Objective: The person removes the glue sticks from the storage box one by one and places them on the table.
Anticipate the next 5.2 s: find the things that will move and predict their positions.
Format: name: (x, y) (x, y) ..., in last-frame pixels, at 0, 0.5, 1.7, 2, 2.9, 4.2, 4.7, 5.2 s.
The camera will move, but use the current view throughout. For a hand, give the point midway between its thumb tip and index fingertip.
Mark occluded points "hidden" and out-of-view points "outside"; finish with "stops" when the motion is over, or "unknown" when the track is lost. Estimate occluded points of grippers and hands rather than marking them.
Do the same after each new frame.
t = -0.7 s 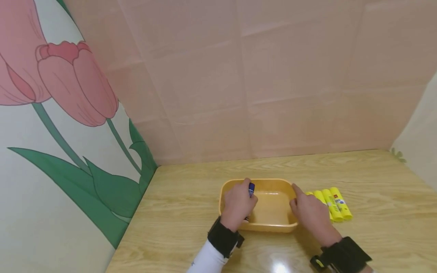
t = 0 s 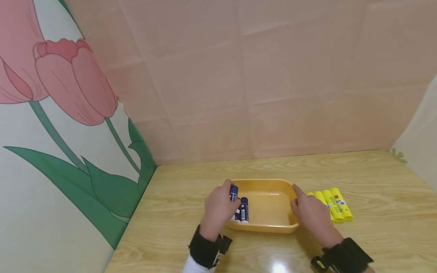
blue glue stick: (233, 201) (215, 203) (213, 210) stops
left hand: (247, 193) (230, 191) (226, 202) (227, 202) (224, 199) (220, 196) (221, 194) (228, 190)

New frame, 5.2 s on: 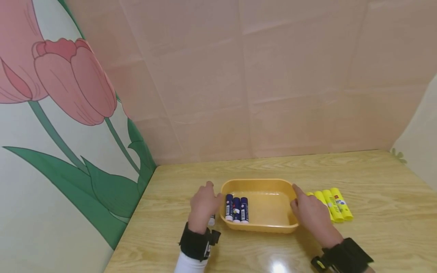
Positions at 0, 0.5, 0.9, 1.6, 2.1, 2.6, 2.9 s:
left hand: (227, 190) (231, 190) (243, 197) (254, 206) (257, 209) (259, 202) unknown

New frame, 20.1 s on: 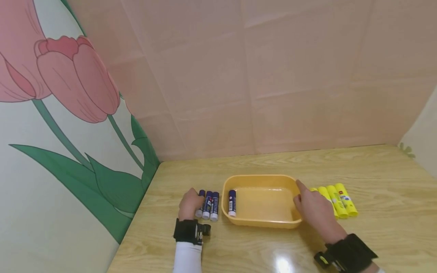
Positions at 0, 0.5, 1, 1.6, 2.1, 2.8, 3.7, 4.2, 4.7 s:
left hand: (211, 198) (211, 197) (210, 195) (209, 196) (221, 187) (247, 200) (251, 199) (252, 195) (251, 190)

